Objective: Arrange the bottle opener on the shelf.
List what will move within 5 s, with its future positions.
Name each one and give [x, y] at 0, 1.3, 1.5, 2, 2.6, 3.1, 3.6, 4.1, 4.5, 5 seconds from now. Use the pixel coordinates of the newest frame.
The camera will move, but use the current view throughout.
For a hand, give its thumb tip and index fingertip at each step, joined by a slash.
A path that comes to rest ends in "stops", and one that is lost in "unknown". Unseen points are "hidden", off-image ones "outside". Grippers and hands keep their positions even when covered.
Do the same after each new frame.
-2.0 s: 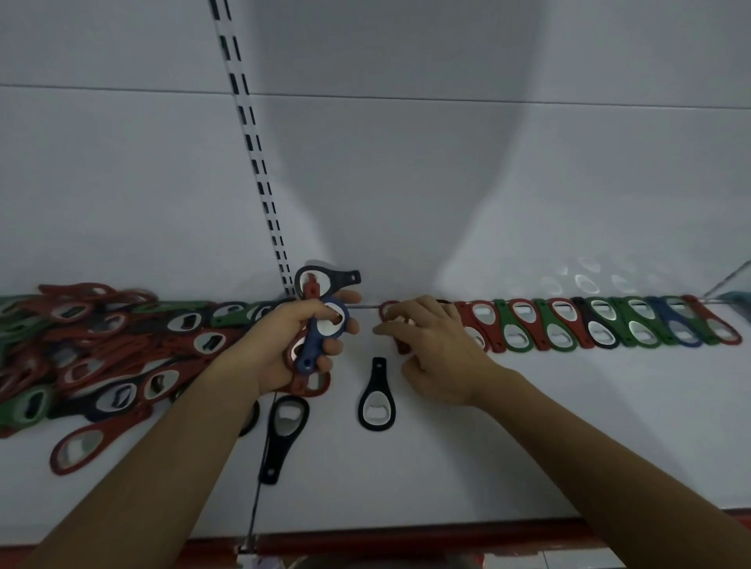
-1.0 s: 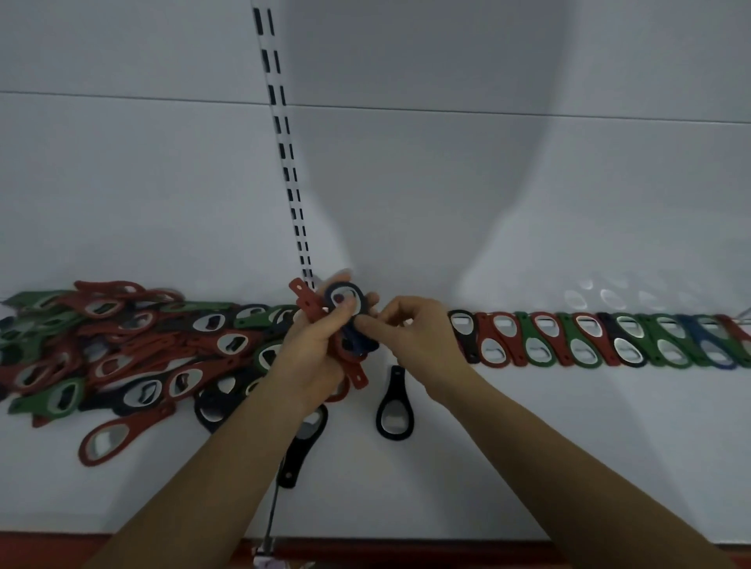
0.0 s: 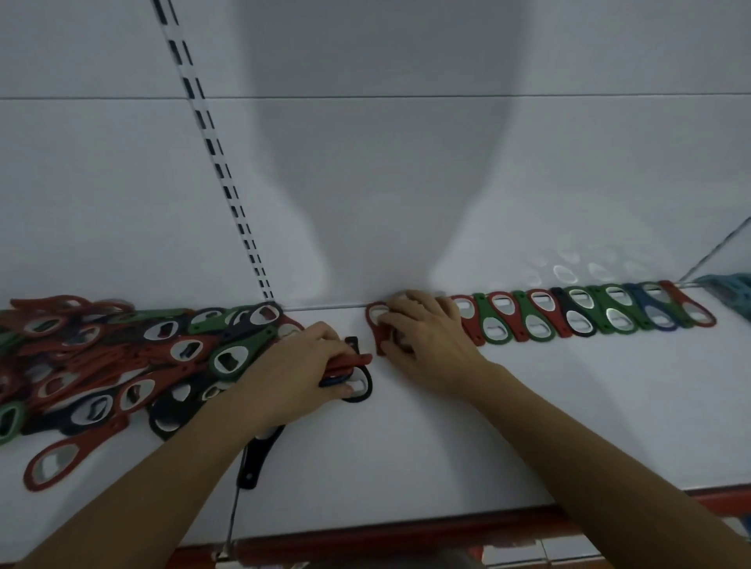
black bottle opener: [357, 373] [356, 329] stops
dark navy bottle opener: hidden hidden hidden hidden hidden hidden hidden [299, 302] [304, 334] [317, 331]
blue bottle opener: [334, 379] [325, 331] [295, 339] [284, 352] [335, 346] [298, 346] [268, 310] [234, 310] [282, 344] [305, 351]
red bottle opener: hidden [354, 281] [318, 306] [325, 325] [340, 316] [334, 323] stops
bunch of red bottle openers: [346, 361] [319, 320] [293, 326] [289, 337] [333, 334] [298, 334] [252, 310] [224, 301] [282, 330] [307, 335]
left hand: [359, 386]/[357, 356] [342, 340]/[346, 328] [310, 343]/[305, 336] [288, 353]/[288, 328] [355, 348]/[344, 317] [306, 348]/[306, 327] [273, 328]/[286, 297] [249, 308]/[253, 311] [297, 349]/[289, 334] [317, 344]/[317, 325]
right hand: [386, 341]/[383, 319] [382, 269]/[376, 267] [338, 307]/[336, 302] [333, 361]/[337, 344] [369, 336]/[374, 312] [371, 336]/[375, 314] [369, 332]/[370, 311] [306, 305]/[298, 297] [328, 332]/[325, 313] [338, 336]/[347, 312]

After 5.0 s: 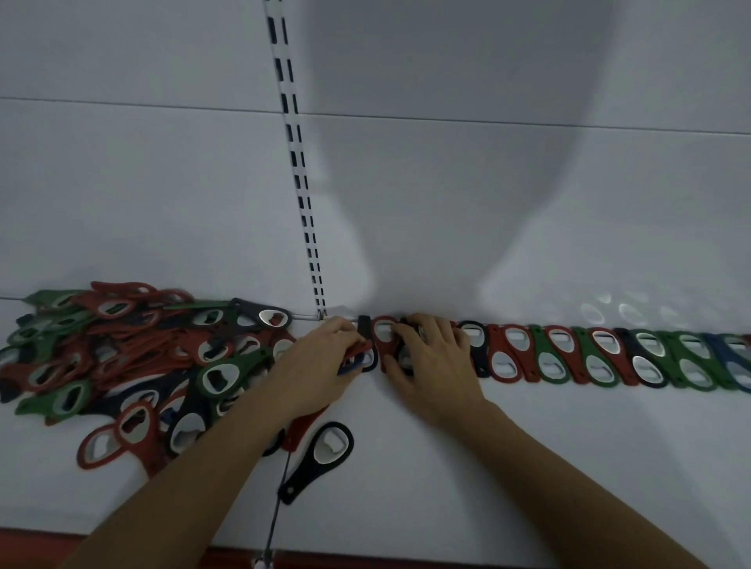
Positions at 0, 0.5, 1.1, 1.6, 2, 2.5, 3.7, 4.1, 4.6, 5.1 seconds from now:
blue bottle opener: [351, 364] [353, 342] [338, 337] stops
black bottle opener: [320, 458] [320, 458] [320, 458] [320, 458] [320, 458] [312, 472] [321, 435] [321, 428] stops
red bottle opener: [302, 427] [302, 427] [302, 427] [302, 427] [302, 427] [281, 432] [366, 396] [366, 420] [352, 424] [357, 422]
bunch of red bottle openers: [356, 348] [336, 328] [304, 341] [333, 340] [334, 339] [295, 377] [311, 366] [328, 403] stops
left hand: [365, 358]/[366, 339] [352, 344]/[362, 335] [313, 356]/[309, 349] [338, 359]/[333, 350] [345, 361]/[331, 359] [306, 404]/[292, 383] [332, 391]/[322, 375] [342, 435]/[349, 392] [338, 427]/[347, 384] [341, 421]/[349, 382]
right hand: [387, 354]/[396, 329] [373, 335]/[371, 308] [345, 314]/[343, 298] [384, 359]/[388, 338] [385, 359]/[389, 338] [332, 460]/[312, 435] [389, 388]/[380, 381] [390, 417]/[384, 408] [362, 434]/[360, 409] [361, 432]/[360, 403]

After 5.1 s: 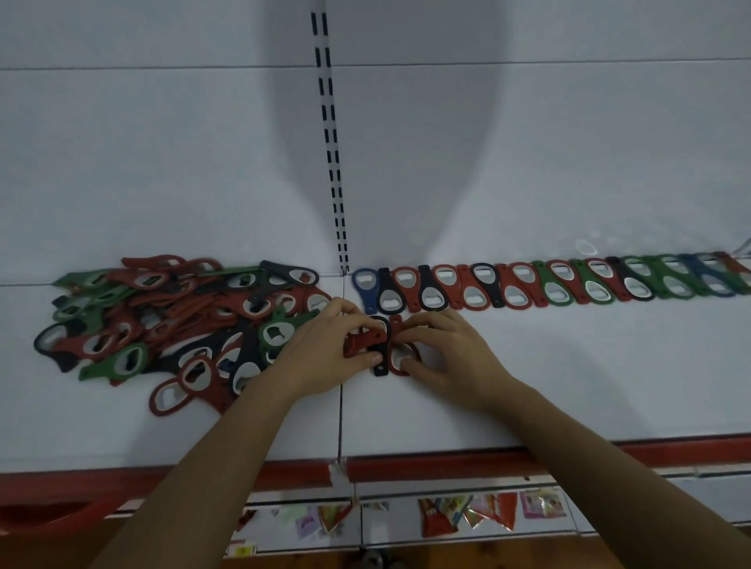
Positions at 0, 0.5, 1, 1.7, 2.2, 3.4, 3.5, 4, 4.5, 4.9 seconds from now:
red bottle opener: hidden hidden [393, 301] [424, 341] stops
red bottle opener: hidden hidden hidden hidden hidden [466, 338] [459, 342] [451, 343] stops
bunch of red bottle openers: [365, 339] [364, 336] [384, 313] [365, 336] [364, 339] [403, 334] [405, 337] [406, 342] [404, 341] hidden
left hand: [382, 354]/[383, 321] [380, 352]/[379, 318] [409, 324]/[412, 285] [394, 351]/[380, 322] [389, 352]/[381, 324] [425, 340]/[422, 317] [427, 345]/[424, 313] [428, 350]/[422, 320] [429, 350]/[423, 322] [402, 302]/[416, 302]
right hand: [402, 359]/[396, 338] [402, 356]/[397, 330] [411, 305]/[400, 290] [452, 355]/[436, 350] [436, 355]/[426, 335] [469, 312]/[465, 298] [460, 315]/[459, 299] [458, 346]/[447, 327] [455, 343]/[445, 329] [464, 327]/[459, 312]

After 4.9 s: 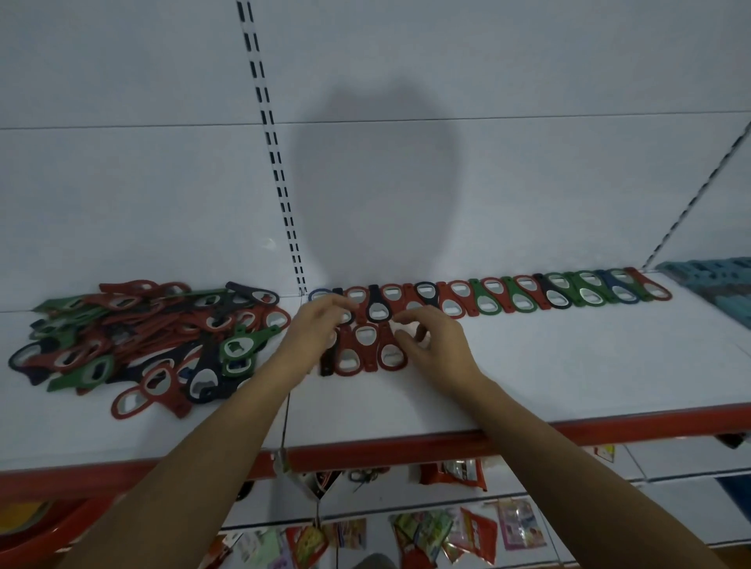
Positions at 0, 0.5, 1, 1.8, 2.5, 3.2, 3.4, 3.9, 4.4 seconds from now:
red bottle opener: hidden [412, 312] [413, 341] stops
pile of colored bottle openers: [153, 344] [153, 344] [153, 344] [153, 344] [158, 334] [141, 331] [142, 331] [146, 331] [149, 333]
bunch of green, red and black bottle openers: hidden hidden hidden hidden hidden hidden hidden [173, 290] [179, 244]
left hand: [342, 311]/[356, 311] [353, 310]/[362, 291] [385, 349]/[379, 333] [383, 351]/[379, 332] [218, 387]/[207, 330] [151, 370]/[151, 318] [137, 358]/[137, 312] [144, 333]/[140, 306] [134, 362]/[126, 281]
right hand: [397, 331]/[394, 318] [422, 310]/[418, 303] [420, 334]/[426, 332] [411, 354]/[408, 339] [258, 364]/[240, 321] [206, 342]/[206, 289] [212, 317]/[206, 298] [173, 304]/[189, 289] [182, 267]/[202, 268]

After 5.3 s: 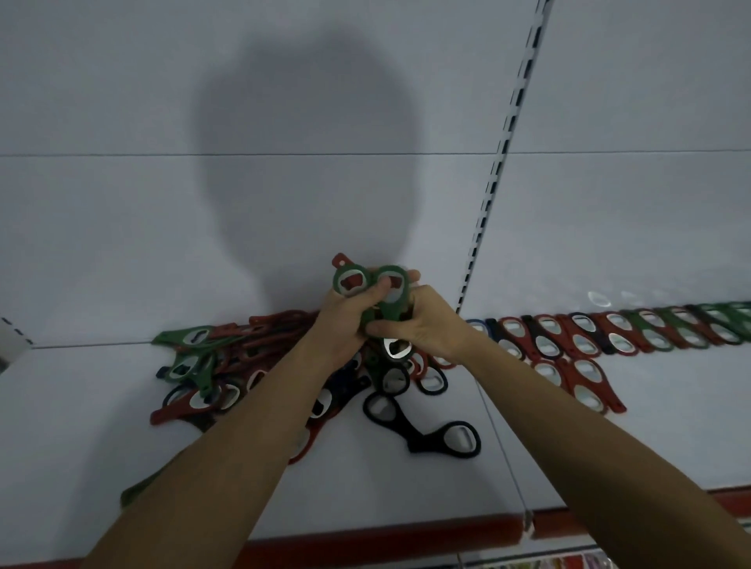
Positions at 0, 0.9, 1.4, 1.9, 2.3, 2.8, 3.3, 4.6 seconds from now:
black bottle opener: hidden [444, 292] [624, 322] [649, 380] [640, 388] [699, 401] stops
black bottle opener: hidden [432, 323] [668, 324] outside outside outside outside outside
bunch of green, red and black bottle openers: [371, 285] [401, 343] [526, 348] [571, 377] [576, 377] [609, 365] [623, 376] [683, 359]
left hand: [390, 282]/[406, 275] [422, 304]/[440, 326] [545, 318]/[552, 307] [593, 347]/[585, 340] [595, 350]/[593, 343] [635, 350]/[635, 349] [641, 383]/[618, 370] [708, 370]/[714, 365]
right hand: [372, 328]/[367, 317] [433, 283]/[426, 281] [607, 309]/[605, 300] [627, 366]/[622, 363] [621, 375]/[620, 371] [661, 343]/[654, 331] [687, 399]/[657, 391] [711, 340]/[703, 337]

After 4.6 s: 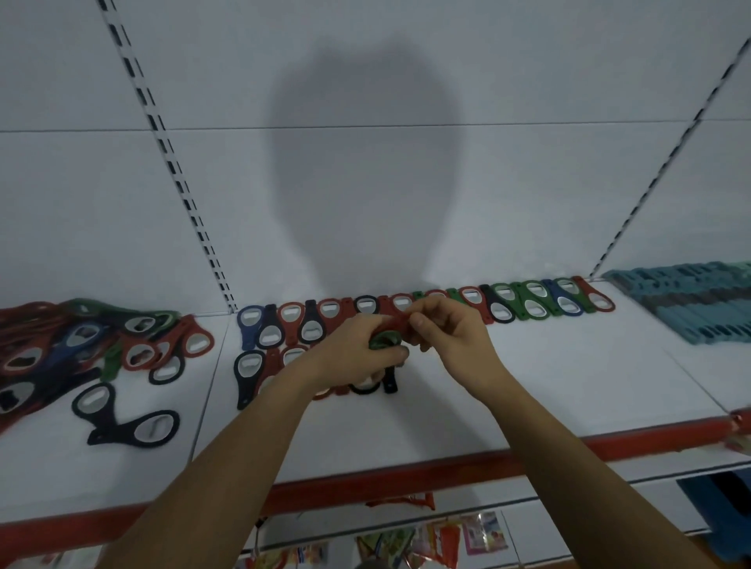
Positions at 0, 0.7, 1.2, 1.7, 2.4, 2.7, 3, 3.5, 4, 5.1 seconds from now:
red bottle opener: [397, 324] [432, 367] [407, 369] [407, 366] [412, 367] [412, 367] [412, 367] [412, 367] [412, 367] hidden
red bottle opener: hidden hidden hidden hidden [445, 320] [436, 347] [430, 352] [432, 358] stops
green bottle opener: hidden hidden hidden hidden hidden hidden hidden hidden [463, 339] [446, 357]
bunch of green, red and black bottle openers: [384, 339] [360, 342] [372, 354] [374, 355] [382, 340] [394, 354] [395, 359] [394, 324] [388, 318] [422, 364]
left hand: [403, 350]/[414, 345] [378, 345]/[375, 341] [389, 367]/[381, 344] [386, 371]/[381, 353] [396, 342]/[409, 340] [414, 362]/[406, 346] [414, 365]/[410, 348] [396, 335]/[417, 321] [397, 308]/[417, 300] [438, 365]/[433, 347]
right hand: [414, 319]/[407, 317] [424, 330]/[429, 325] [411, 373]/[413, 356] [412, 365]/[406, 352] [461, 313]/[462, 300] [457, 361]/[437, 354] [466, 371]/[434, 350] [451, 363]/[431, 342] [467, 341]/[464, 332] [455, 367]/[449, 359]

